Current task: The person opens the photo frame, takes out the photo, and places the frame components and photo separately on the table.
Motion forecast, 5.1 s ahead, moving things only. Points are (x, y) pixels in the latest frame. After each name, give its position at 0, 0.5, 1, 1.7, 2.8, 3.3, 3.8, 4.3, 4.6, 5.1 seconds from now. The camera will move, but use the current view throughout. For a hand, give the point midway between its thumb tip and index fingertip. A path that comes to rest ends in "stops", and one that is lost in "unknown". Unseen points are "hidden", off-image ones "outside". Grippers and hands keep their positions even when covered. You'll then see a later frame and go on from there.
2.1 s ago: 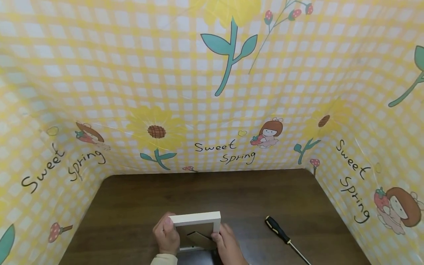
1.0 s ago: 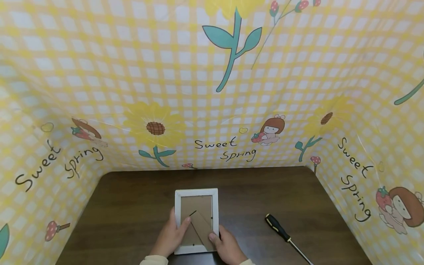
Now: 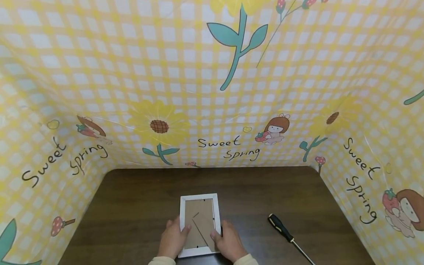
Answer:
black and yellow screwdriver: (289, 236) (289, 236) (289, 236) (289, 236) (269, 237) (250, 217) (233, 225) (222, 229) (219, 228) (218, 230)
left hand: (179, 219) (183, 223) (182, 225) (184, 224) stops
right hand: (208, 229) (210, 223) (211, 223) (211, 223) (257, 215) (249, 204) (228, 225) (216, 231) (214, 231) (212, 236)

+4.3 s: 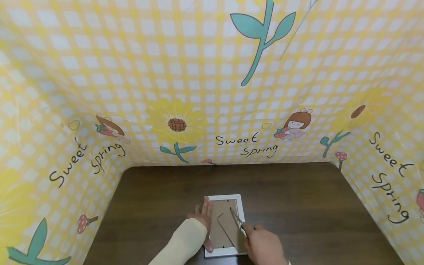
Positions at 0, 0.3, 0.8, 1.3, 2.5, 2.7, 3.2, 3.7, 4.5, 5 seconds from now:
black and yellow screwdriver: (243, 228) (240, 226) (239, 229) (239, 228) (234, 225) (233, 224) (230, 212) (233, 225) (233, 225) (232, 211)
right hand: (237, 229) (234, 229) (232, 235) (234, 231) (227, 223) (226, 219) (220, 211) (225, 227) (224, 233) (229, 209)

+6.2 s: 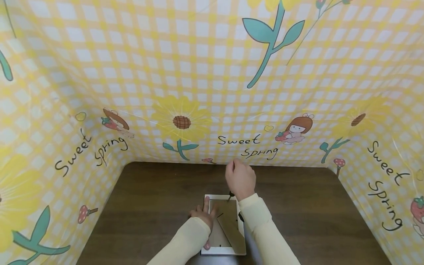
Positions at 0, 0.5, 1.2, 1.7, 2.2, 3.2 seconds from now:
black and yellow screwdriver: (232, 193) (231, 192) (238, 192) (227, 208) (226, 208) (219, 214)
right hand: (225, 166) (224, 166) (230, 174) (217, 184) (214, 183) (202, 190)

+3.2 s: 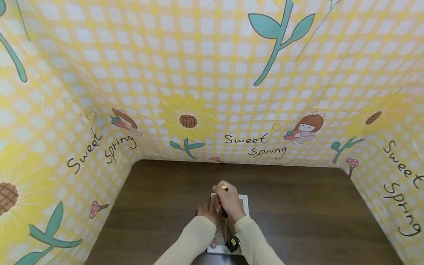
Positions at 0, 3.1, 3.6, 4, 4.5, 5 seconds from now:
black and yellow screwdriver: (225, 213) (220, 216) (220, 216) (222, 217) (227, 202) (244, 205)
right hand: (208, 189) (186, 210) (185, 209) (189, 209) (208, 196) (229, 188)

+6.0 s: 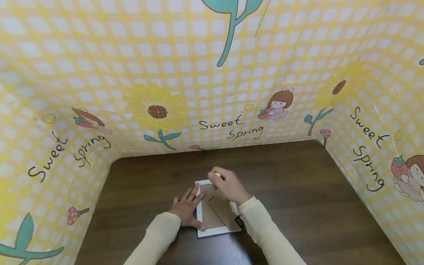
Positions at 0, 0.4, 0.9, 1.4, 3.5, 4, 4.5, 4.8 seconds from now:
black and yellow screwdriver: (219, 180) (197, 195) (225, 187) (232, 185) (292, 190) stops
right hand: (203, 177) (180, 196) (206, 173) (221, 168) (230, 202) (223, 207) stops

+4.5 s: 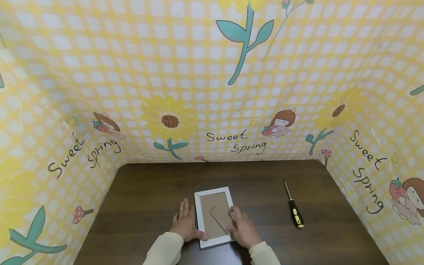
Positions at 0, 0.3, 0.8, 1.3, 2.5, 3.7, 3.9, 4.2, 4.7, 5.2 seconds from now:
white photo frame: (215, 216) (216, 216) (216, 214) (217, 205) (217, 196) stops
left hand: (193, 218) (195, 219) (195, 217) (195, 207) (196, 204) stops
right hand: (222, 216) (224, 217) (224, 217) (224, 210) (223, 203) stops

